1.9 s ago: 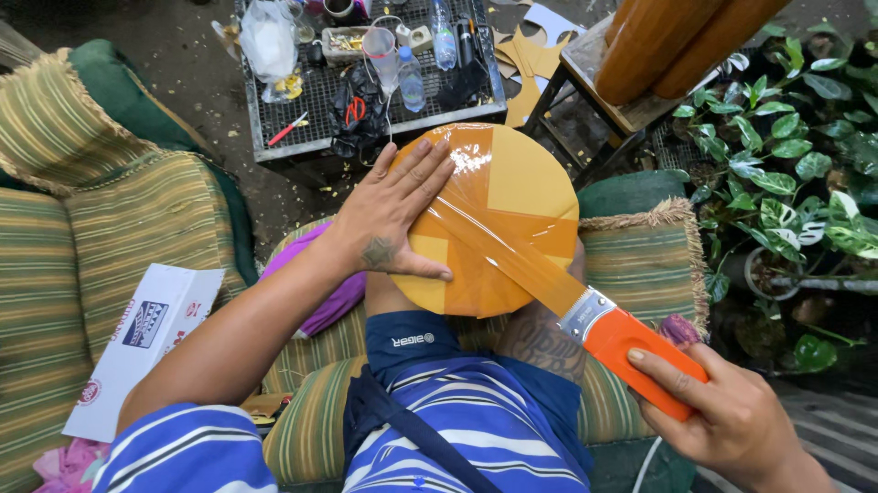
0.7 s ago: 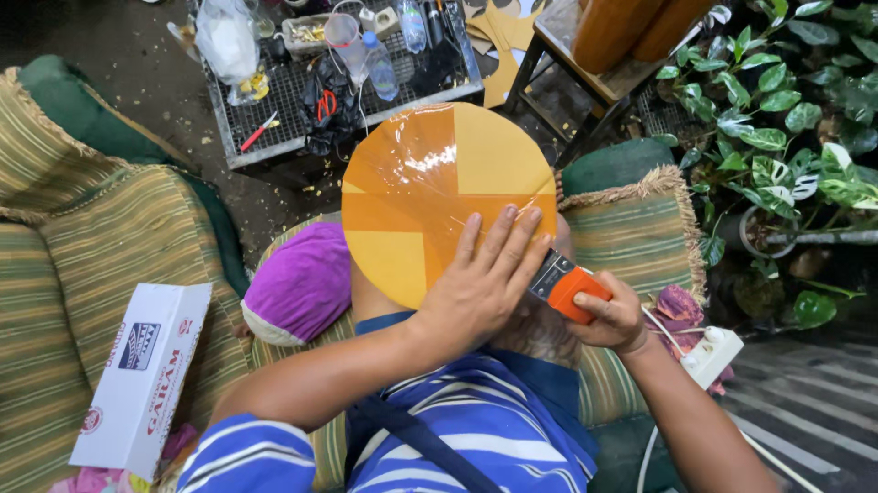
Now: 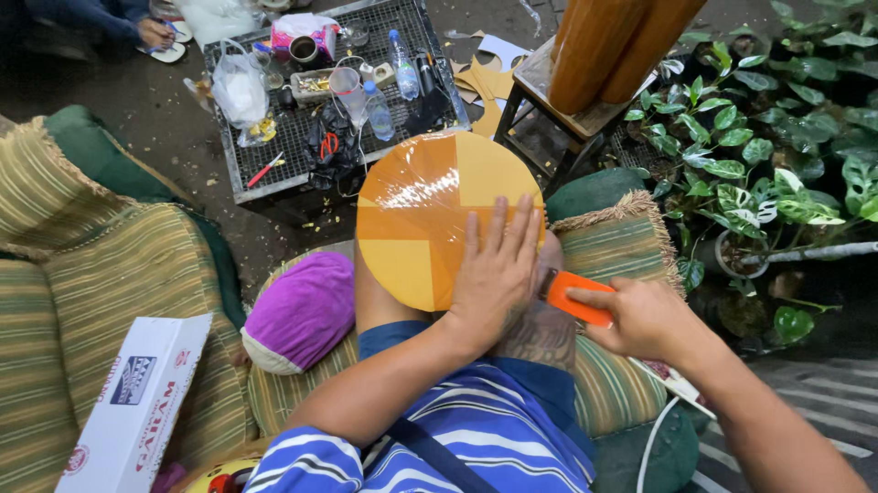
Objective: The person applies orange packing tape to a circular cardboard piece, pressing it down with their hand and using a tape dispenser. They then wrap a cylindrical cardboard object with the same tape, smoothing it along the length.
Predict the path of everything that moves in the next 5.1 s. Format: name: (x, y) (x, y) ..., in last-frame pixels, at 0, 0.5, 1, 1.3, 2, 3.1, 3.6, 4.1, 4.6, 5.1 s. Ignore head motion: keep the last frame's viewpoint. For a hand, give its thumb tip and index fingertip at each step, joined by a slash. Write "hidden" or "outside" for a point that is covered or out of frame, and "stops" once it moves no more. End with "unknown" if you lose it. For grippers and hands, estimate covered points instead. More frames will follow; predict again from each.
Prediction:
round yellow cardboard cylinder with orange tape: (450, 222) (446, 277) (437, 271) (437, 271) (437, 271) (437, 271) (454, 279) (443, 271) (434, 262) (425, 263)
left hand: (533, 261)/(531, 213) (535, 345)/(524, 277) (511, 380)/(522, 358) (466, 377)/(479, 370) (378, 294)/(386, 293) (326, 217)/(330, 222) (372, 228)/(369, 214) (362, 226)/(390, 202) (477, 325)/(446, 215) (489, 336)/(510, 280)
right hand: (595, 324)/(569, 287) (628, 345)/(655, 300) (588, 435)/(579, 419) (559, 449)/(531, 437) (604, 440)/(576, 399) (620, 408)/(597, 368) (584, 378)/(587, 359) (582, 371)/(588, 352) (568, 351)/(577, 335) (562, 348)/(563, 331)

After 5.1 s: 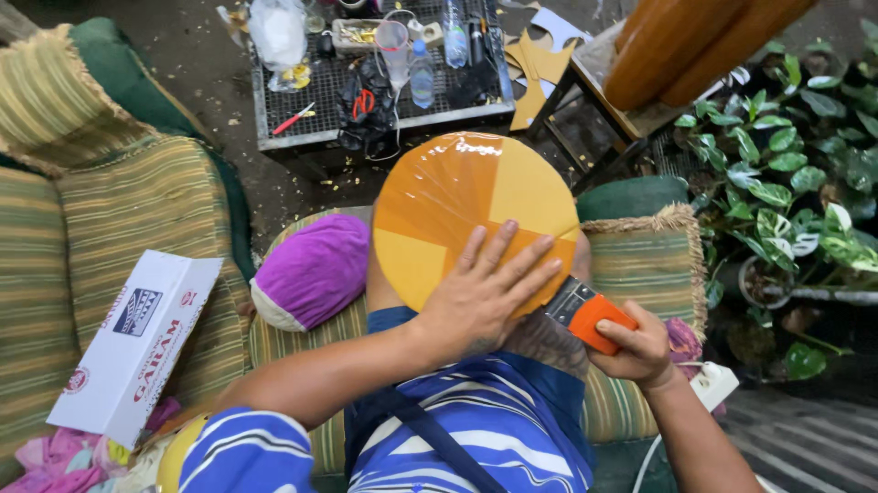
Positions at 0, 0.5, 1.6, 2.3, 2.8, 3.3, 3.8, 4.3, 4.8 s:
round yellow cardboard cylinder with orange tape: (476, 229) (471, 225) (489, 205) (496, 219) (507, 211) (516, 218) (524, 219) (560, 224) (553, 235)
left hand: (523, 314)/(558, 261) (504, 316)/(550, 302) (525, 300)/(549, 275) (525, 274)/(550, 251) (536, 342)/(564, 314) (537, 358)/(565, 348) (478, 121)/(525, 117) (472, 280)/(450, 213) (451, 202)/(448, 155)
right hand: (587, 340)/(597, 323) (593, 348)/(592, 325) (606, 162)/(640, 116) (587, 169)/(617, 123) (601, 158)/(632, 119) (615, 173)/(655, 135) (640, 239)/(695, 246) (614, 86)/(654, 31) (651, 106)/(701, 69)

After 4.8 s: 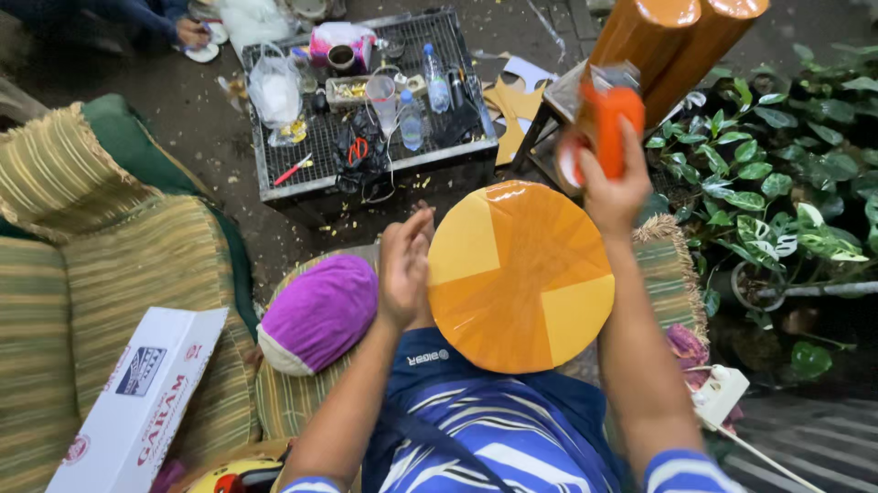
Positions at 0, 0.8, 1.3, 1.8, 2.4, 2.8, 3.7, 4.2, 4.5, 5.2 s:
round yellow cardboard cylinder with orange tape: (520, 275) (507, 298) (494, 274) (494, 274) (494, 274) (494, 274) (494, 274) (500, 254) (505, 245) (479, 243)
left hand: (424, 257)/(418, 215) (408, 306)/(413, 261) (461, 283)/(457, 241) (530, 392)/(536, 355) (492, 371)/(498, 367) (395, 226)/(400, 228) (390, 179)/(393, 189) (415, 199)/(425, 197) (498, 282)/(486, 220) (517, 337)/(567, 309)
right hand: (587, 155)/(621, 121) (595, 224)/(632, 193) (641, 313)/(679, 297) (608, 419)/(600, 412) (592, 454)/(567, 435) (648, 429)/(627, 388) (632, 387)/(620, 345) (623, 375)/(618, 344) (611, 372)/(606, 343) (602, 363)/(596, 335)

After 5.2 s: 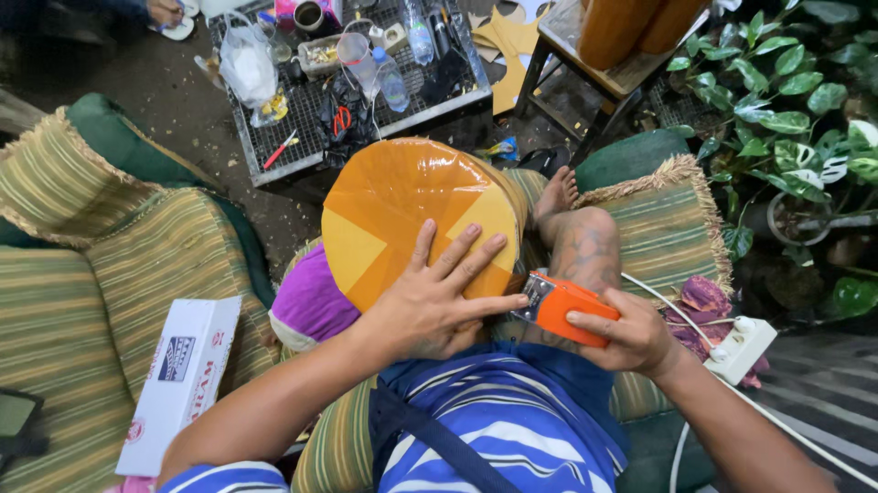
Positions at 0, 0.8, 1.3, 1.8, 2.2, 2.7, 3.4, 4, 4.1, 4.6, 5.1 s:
round yellow cardboard cylinder with orange tape: (421, 233) (418, 284) (417, 296) (410, 277) (413, 282) (405, 249) stops
left hand: (478, 324)/(522, 294) (464, 371)/(487, 343) (368, 374)/(311, 324) (350, 329)/(304, 262) (424, 297)/(399, 194) (474, 463)/(503, 422) (429, 394)/(446, 363) (406, 338)/(418, 337) (367, 300)/(377, 302) (288, 158)/(296, 167) (296, 155)/(304, 165)
right hand: (580, 339)/(567, 314) (591, 330)/(580, 283) (515, 200)/(549, 162) (519, 241)/(556, 211) (518, 254)/(554, 227) (527, 266)/(555, 238) (528, 429)/(487, 429) (504, 431)/(479, 419) (519, 423)/(492, 401) (557, 390)/(537, 358) (547, 386)/(529, 354)

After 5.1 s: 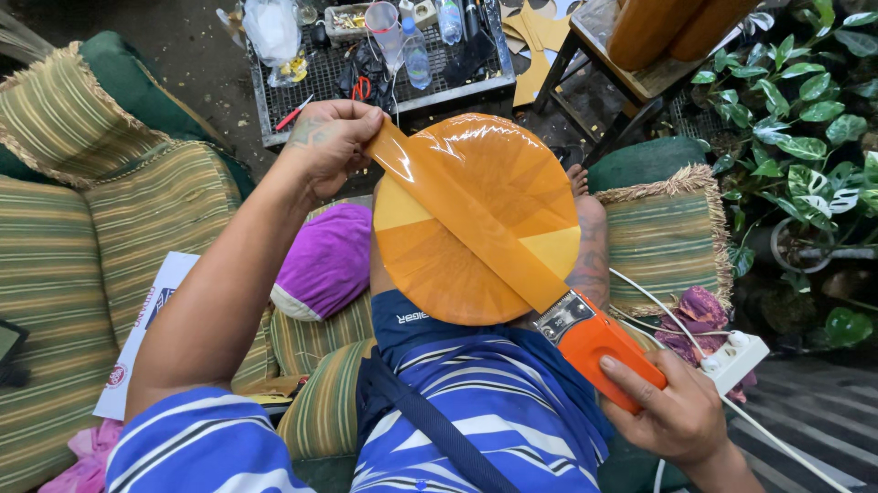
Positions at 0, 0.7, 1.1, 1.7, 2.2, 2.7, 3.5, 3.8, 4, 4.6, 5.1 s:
round yellow cardboard cylinder with orange tape: (477, 219) (484, 223) (488, 233) (486, 220) (469, 221) (458, 228) (490, 239) (454, 245) (454, 261) (479, 227) (479, 227)
left hand: (379, 110)/(384, 122) (405, 120)/(404, 109) (411, 136)/(459, 117) (528, 293)/(520, 176) (508, 320)/(564, 281) (507, 327)/(551, 298) (398, 309)/(405, 289) (386, 265)/(373, 219) (386, 266)/(369, 213) (516, 385)/(540, 351) (484, 321)/(493, 323)
right hand: (609, 389)/(606, 355) (586, 366)/(595, 350) (587, 356)/(601, 349) (582, 338)/(598, 333) (584, 341)/(589, 330) (590, 352)/(582, 312) (566, 166)/(605, 128) (560, 196)/(593, 165) (569, 240)/(609, 211) (568, 441)/(579, 444) (549, 427)/(548, 417)

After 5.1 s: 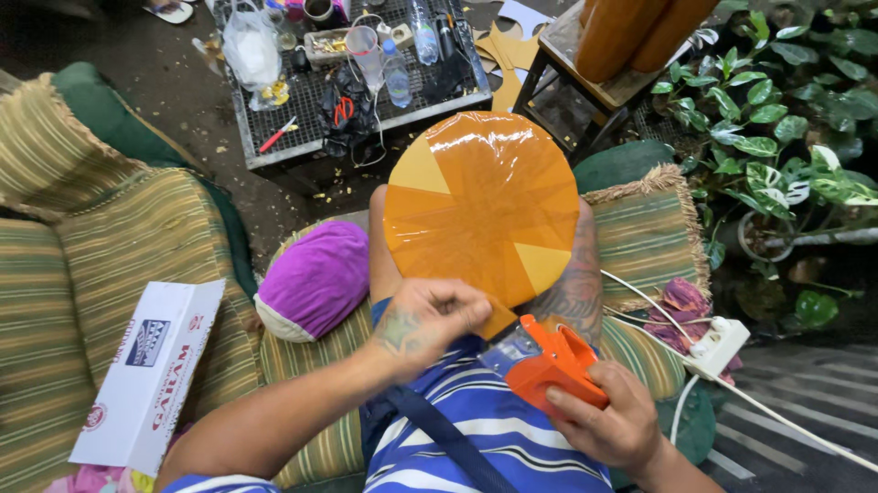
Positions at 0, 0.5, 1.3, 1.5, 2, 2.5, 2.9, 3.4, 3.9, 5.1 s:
round yellow cardboard cylinder with orange tape: (480, 212) (480, 212) (480, 212) (475, 209) (475, 216) (467, 205) (466, 200) (468, 194) (446, 203) (445, 225)
left hand: (484, 308)/(492, 311) (383, 104)/(387, 116) (388, 117)/(390, 125) (408, 125)/(415, 133) (386, 144)/(433, 126) (467, 217)/(440, 119) (510, 289)/(550, 237) (497, 292)/(541, 270) (486, 303)/(524, 272) (491, 344)/(503, 339)
right hand: (554, 406)/(552, 392) (581, 387)/(581, 352) (581, 385)/(583, 348) (571, 362)/(575, 338) (566, 350)/(578, 334) (559, 328)/(570, 314) (561, 327)/(570, 309) (584, 343)/(570, 305) (588, 290)/(595, 255) (586, 413)/(574, 390)

